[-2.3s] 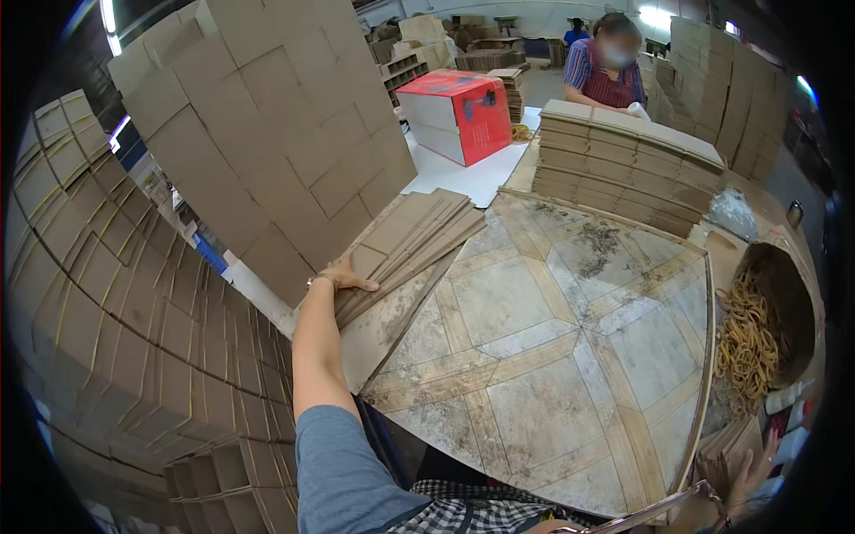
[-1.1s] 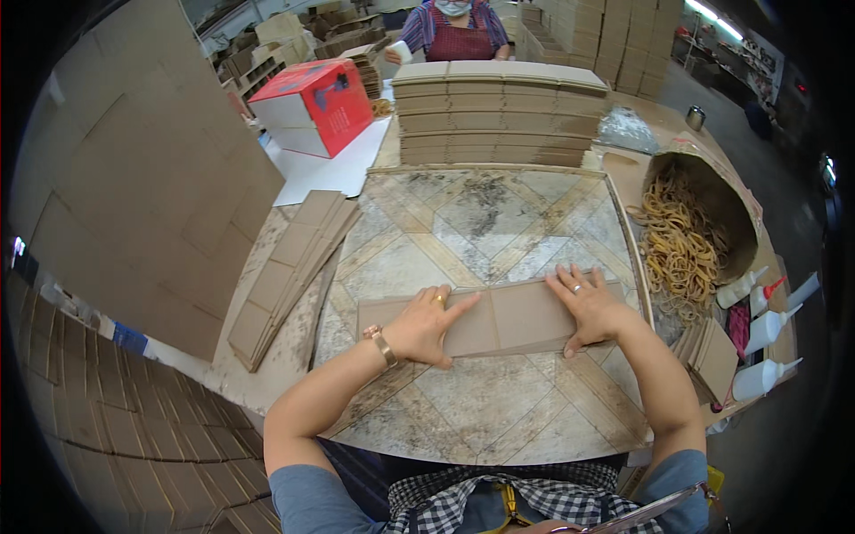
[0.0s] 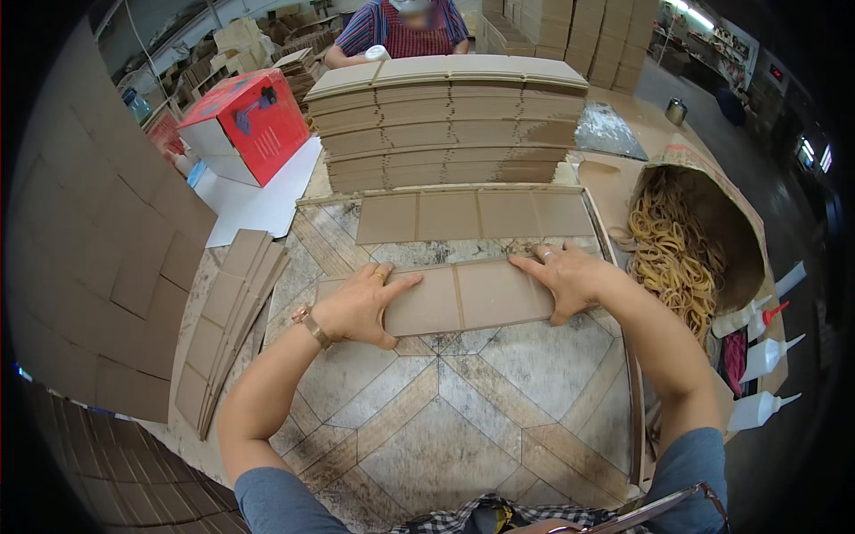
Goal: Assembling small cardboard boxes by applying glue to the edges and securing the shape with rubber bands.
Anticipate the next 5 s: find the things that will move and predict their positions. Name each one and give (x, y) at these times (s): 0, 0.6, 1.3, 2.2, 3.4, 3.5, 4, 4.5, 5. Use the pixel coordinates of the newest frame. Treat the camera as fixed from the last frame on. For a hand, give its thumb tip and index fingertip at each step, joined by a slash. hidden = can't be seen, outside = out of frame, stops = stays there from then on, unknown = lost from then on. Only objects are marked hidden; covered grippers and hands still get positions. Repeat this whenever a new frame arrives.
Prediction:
creased cardboard strip: hidden hidden hidden (470, 402) (474, 398) (496, 401) (500, 410) stops
creased cardboard strip: (457, 298) (463, 329) (469, 419) (484, 459) (480, 479) (498, 478) stops
large white glue bottle: (753, 411) (753, 411) (753, 411) (753, 411) (753, 411) (753, 411) (747, 404) (749, 402) (759, 454)
left hand: (387, 341)/(417, 276) (395, 373)/(420, 308) (400, 458)/(430, 404) (413, 496)/(441, 447) (331, 390)/(323, 367) (363, 394)/(361, 370) (297, 430)/(307, 411) (294, 335)/(302, 322) (345, 247)/(356, 240)
right hand: (562, 321)/(517, 257) (568, 354)/(528, 285) (567, 445)/(543, 382) (573, 479)/(566, 424) (648, 477)/(655, 466) (721, 453)/(723, 442) (741, 421)/(738, 386) (746, 420)/(749, 390) (750, 479)/(765, 440)

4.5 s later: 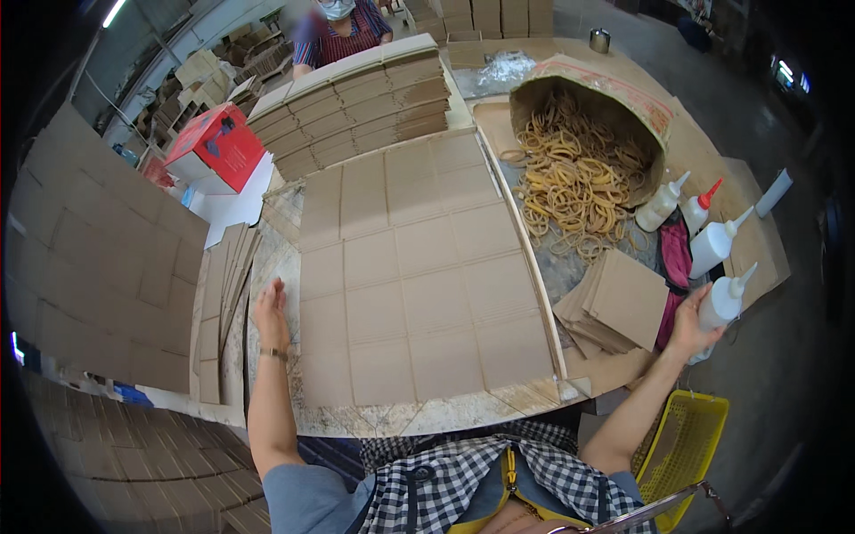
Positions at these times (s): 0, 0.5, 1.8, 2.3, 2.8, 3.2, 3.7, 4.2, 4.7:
large white glue bottle: (721, 302) (728, 350) (541, 103) (396, 122) (354, 122) (331, 133) (326, 139) (356, 126) (413, 110)
left hand: (269, 288)/(276, 280) (299, 219)/(307, 213) (321, 196)/(321, 189) (253, 404)/(240, 360) (305, 366)/(300, 341) (370, 426)/(365, 404) (373, 425)/(367, 405) (373, 423)/(365, 405) (367, 421)/(357, 403)
right hand: (725, 323)/(720, 289) (726, 383)/(737, 334) (552, 85)/(545, 88) (374, 127)/(401, 113) (335, 135)/(358, 110) (315, 146)/(335, 121) (312, 154)/(327, 129) (341, 139)/(357, 118) (397, 116)/(415, 102)

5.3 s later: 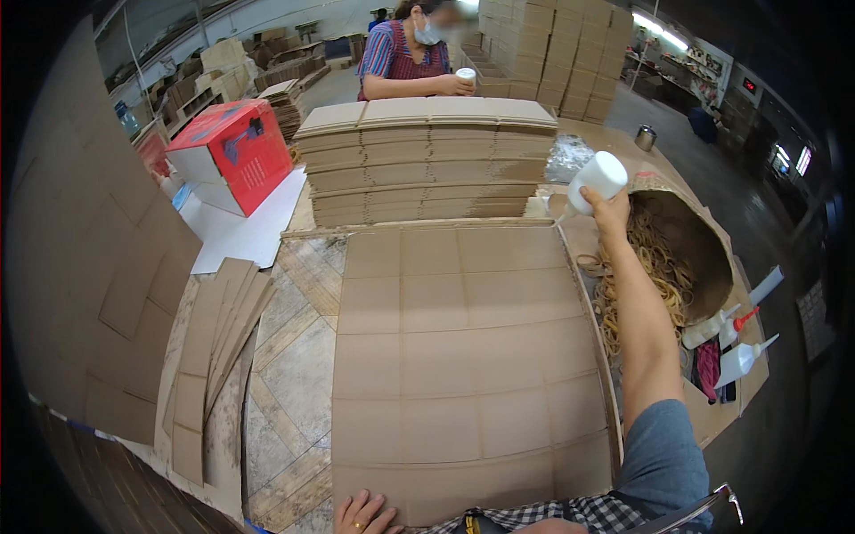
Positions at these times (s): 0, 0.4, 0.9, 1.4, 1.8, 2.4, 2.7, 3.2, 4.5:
large white glue bottle: (596, 183) (592, 178) (432, 217) (388, 223) (412, 218) (531, 214) (601, 217) (602, 207) (456, 271)
right hand: (581, 188)/(600, 178) (573, 183)/(605, 173) (419, 223)/(439, 206) (371, 242)/(395, 210) (399, 231)/(416, 204) (523, 222)/(531, 208) (595, 223)/(602, 212) (588, 218)/(609, 198) (444, 287)/(458, 258)

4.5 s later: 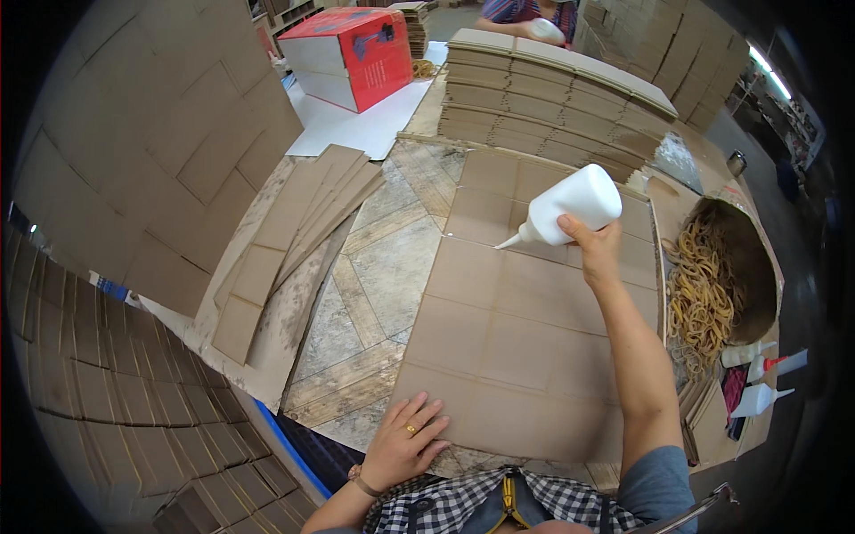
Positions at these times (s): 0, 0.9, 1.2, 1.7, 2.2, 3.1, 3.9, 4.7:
large white glue bottle: (573, 207) (710, 259) (702, 245) (525, 261) (495, 256) (710, 318) (575, 343) (486, 347)
left hand: (445, 445)/(446, 422) (433, 440)/(437, 418) (432, 434)/(434, 413) (450, 436)/(448, 414) (451, 437)/(449, 414) (439, 434)/(438, 413) (463, 438)/(458, 417) (467, 439)/(461, 418)
right hand: (561, 217)/(575, 197) (699, 268)/(714, 250) (697, 252)/(703, 235) (503, 288)/(534, 240) (478, 276)/(504, 235) (701, 325)/(713, 307) (562, 366)/(578, 337) (464, 374)/(487, 334)

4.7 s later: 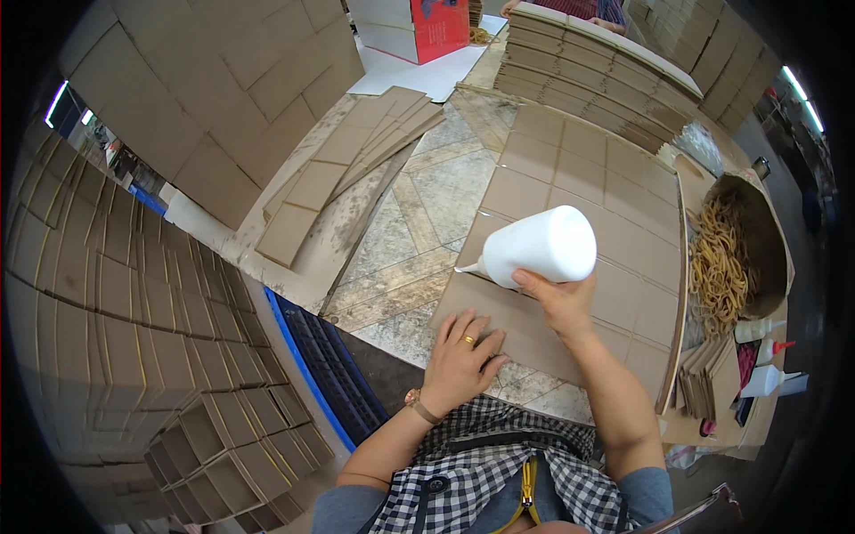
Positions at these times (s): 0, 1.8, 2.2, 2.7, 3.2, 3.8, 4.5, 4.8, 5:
large white glue bottle: (538, 248) (728, 242) (692, 172) (685, 160) (694, 205) (667, 424) (697, 250) (658, 169) (648, 149)
left hand: (504, 360)/(501, 335) (475, 355)/(480, 337) (475, 363)/(480, 343) (476, 365)/(480, 344) (475, 364)/(480, 345) (478, 348)/(483, 334) (480, 354)/(485, 336) (477, 365)/(483, 346) (478, 365)/(482, 346)
right hand: (517, 271)/(539, 239) (723, 231)/(735, 240) (680, 158)/(707, 179) (673, 147)/(701, 167) (681, 194)/(707, 209) (653, 423)/(682, 420) (692, 239)/(704, 243) (643, 156)/(674, 171) (631, 137)/(667, 155)

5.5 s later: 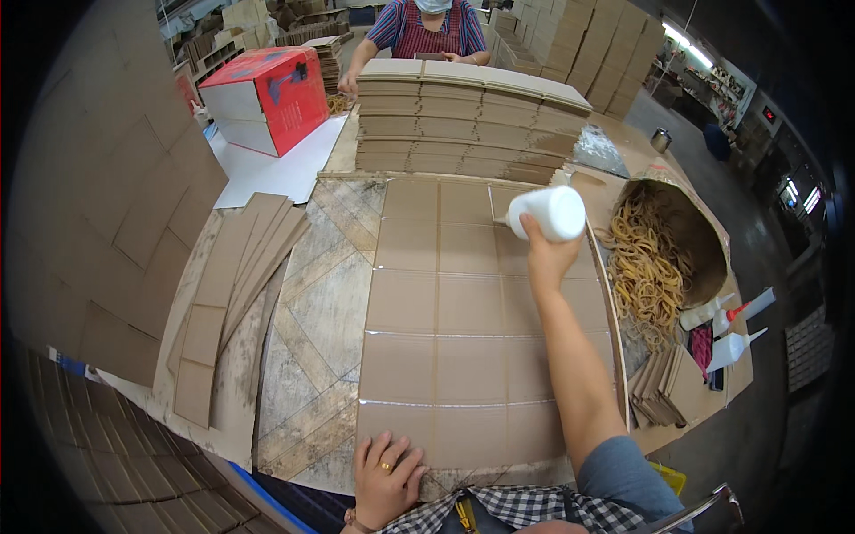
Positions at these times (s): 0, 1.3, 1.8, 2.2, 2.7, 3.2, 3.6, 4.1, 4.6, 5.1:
large white glue bottle: (546, 215) (596, 315) (505, 181) (487, 161) (495, 260) (512, 450) (530, 495) (550, 334) (499, 214) (498, 240)
left hand: (422, 470)/(420, 456) (407, 462)/(410, 449) (406, 470)/(413, 456) (410, 474)/(415, 458) (405, 466)/(409, 454) (407, 455)/(410, 444) (405, 457)/(407, 446) (406, 457)/(408, 446) (407, 466)/(412, 454) (407, 466)/(411, 453)
right hand: (525, 214)/(568, 208) (594, 314)/(603, 296) (484, 176)/(522, 175) (465, 159)/(506, 156) (469, 268)/(515, 247) (476, 468)/(518, 434) (499, 517)/(529, 478) (529, 349)/(553, 322) (474, 215)/(520, 201) (471, 248)/(519, 227)

